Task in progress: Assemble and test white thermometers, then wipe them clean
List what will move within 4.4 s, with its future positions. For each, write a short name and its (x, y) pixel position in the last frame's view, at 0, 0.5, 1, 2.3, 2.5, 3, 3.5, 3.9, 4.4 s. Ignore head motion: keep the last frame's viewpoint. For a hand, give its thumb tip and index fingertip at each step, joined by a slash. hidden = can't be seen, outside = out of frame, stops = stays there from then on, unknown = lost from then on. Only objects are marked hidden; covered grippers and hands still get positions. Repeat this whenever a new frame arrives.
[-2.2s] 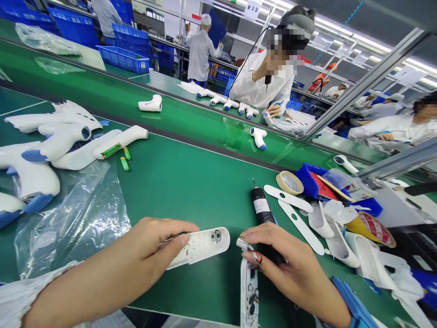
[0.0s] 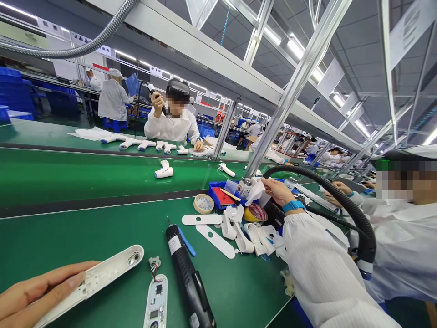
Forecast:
white thermometer housing shell: hidden hidden hidden (78, 306) (80, 306) (84, 303) (86, 301) (89, 301) (82, 304)
small white wiping cloth: (256, 190) (260, 191) hidden (128, 274) (129, 273) (169, 269) (167, 270) (234, 218) (130, 269)
right hand: (259, 179)/(259, 184) (251, 176)/(252, 174) (245, 177)/(246, 176) (133, 276)/(130, 284) (139, 269)/(129, 284) (169, 251)/(156, 259) (167, 251)/(152, 262) (228, 201)/(224, 203) (144, 265)/(125, 279)

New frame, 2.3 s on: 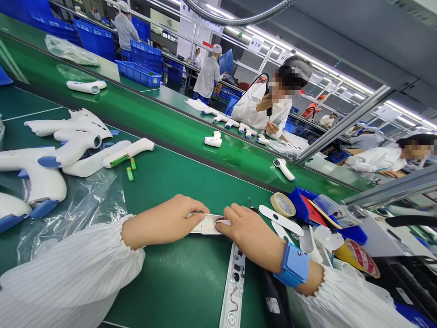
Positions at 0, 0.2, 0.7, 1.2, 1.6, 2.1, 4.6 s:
small white wiping cloth: (223, 222) (223, 222) (273, 246) (273, 247) (365, 248) (237, 223) (370, 223)
left hand: (208, 213)/(213, 220) (208, 214)/(214, 220) (207, 214)/(212, 217) (209, 213)/(212, 217) (205, 217)/(208, 213) (209, 214)/(214, 218) (201, 212)/(204, 211)
right hand: (228, 226)/(221, 230) (232, 224)/(222, 229) (274, 231)/(260, 230) (274, 230)/(258, 230) (364, 225)/(348, 222) (248, 227)/(232, 227) (368, 218)/(361, 216)

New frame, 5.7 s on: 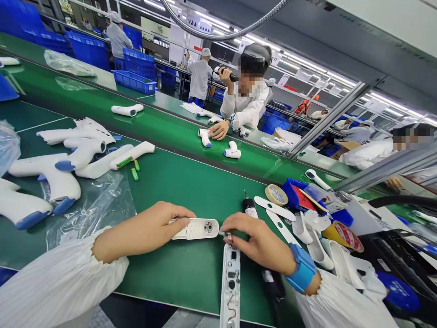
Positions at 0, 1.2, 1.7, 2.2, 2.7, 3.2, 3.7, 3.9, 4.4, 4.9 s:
white panel with circuit board and wired sensor: (231, 286) (212, 285) (208, 285) (207, 286) (201, 285) (202, 286) stops
left hand: (193, 218)/(201, 222) (191, 218)/(200, 225) (190, 217)/(199, 227) (188, 218)/(194, 232) (185, 218)/(193, 230) (186, 219)/(195, 228) (187, 219)/(194, 233) (185, 219)/(192, 233) (186, 218)/(190, 233) (186, 221)/(175, 238)
right hand: (229, 236)/(221, 232) (207, 228)/(206, 230) (210, 227)/(209, 230) (210, 227)/(209, 229) (209, 225)/(207, 225) (209, 226)/(206, 227) (209, 227)/(209, 226) (211, 225)/(209, 225) (211, 226)/(206, 225) (215, 228)/(209, 230)

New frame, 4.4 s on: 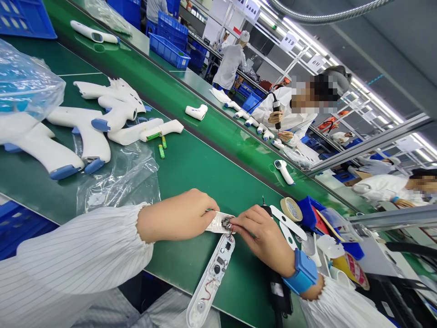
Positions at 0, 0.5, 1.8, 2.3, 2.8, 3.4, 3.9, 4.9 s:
white thermometer housing shell: (216, 222) (219, 226) (219, 222) (219, 222) (218, 222) (218, 222) (220, 221) (227, 217)
white panel with circuit board and wired sensor: (212, 278) (212, 279) (207, 273) (211, 270) (206, 272) (206, 273) (208, 273) (213, 265)
left hand: (218, 213)/(217, 228) (217, 215)/(205, 229) (215, 213)/(204, 225) (215, 212)/(205, 225) (217, 212)/(205, 223) (217, 212)/(209, 227) (221, 211)/(222, 225) (219, 231)/(220, 225)
right hand: (234, 224)/(228, 222) (238, 228)/(231, 228) (237, 226)/(234, 225) (241, 226)/(238, 223) (238, 226)/(233, 224) (235, 222)/(230, 225) (232, 221)/(229, 223) (231, 219)/(236, 224)

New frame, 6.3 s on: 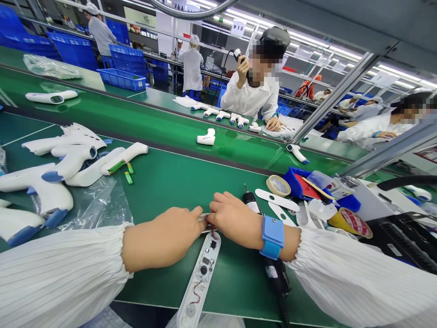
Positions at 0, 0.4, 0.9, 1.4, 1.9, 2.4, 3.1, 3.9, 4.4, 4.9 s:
white thermometer housing shell: (205, 222) (204, 223) (206, 223) (206, 221) (206, 222) (209, 223) (208, 222) (207, 221) (206, 221) (202, 201)
black electric screwdriver: (269, 255) (269, 255) (269, 255) (269, 255) (262, 243) (352, 182) (260, 186) (247, 190) (252, 189) (348, 169)
left hand: (193, 232)/(201, 230) (192, 232)/(201, 231) (193, 229)/(207, 229) (197, 227)/(214, 229) (194, 227)/(213, 228) (183, 228)/(214, 229) (191, 229)/(210, 229) (186, 226)/(210, 228) (191, 225)/(209, 229) (197, 204)/(209, 195)
right hand: (211, 221)/(217, 226) (212, 222)/(217, 228) (215, 221)/(218, 222) (235, 221)/(234, 216) (265, 237)/(251, 236) (407, 194)/(326, 147) (281, 192)/(236, 168) (275, 200)/(225, 181) (290, 194)/(234, 171) (385, 168)/(352, 155)

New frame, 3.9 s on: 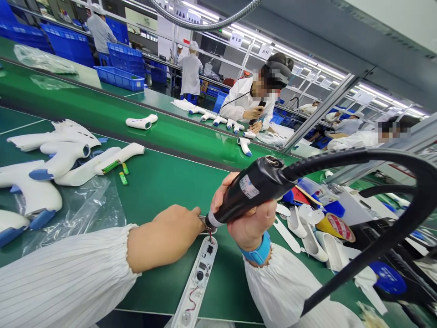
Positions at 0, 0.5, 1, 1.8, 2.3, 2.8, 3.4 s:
white thermometer housing shell: (203, 224) (202, 224) (198, 204) (198, 206) (202, 209) (176, 218) (195, 208)
black electric screwdriver: (246, 193) (250, 192) (334, 176) (337, 177) (369, 190) (372, 216) (366, 218)
left hand: (182, 229)/(206, 231) (188, 227)/(205, 232) (194, 207)/(206, 197) (202, 215)/(206, 202) (217, 206)/(219, 201) (225, 214)/(227, 213) (194, 210)/(193, 204)
right hand: (273, 203)/(225, 184) (286, 197)/(234, 175) (367, 177)/(338, 164) (353, 179)/(334, 167) outside/(361, 166) outside/(352, 180) outside/(336, 182)

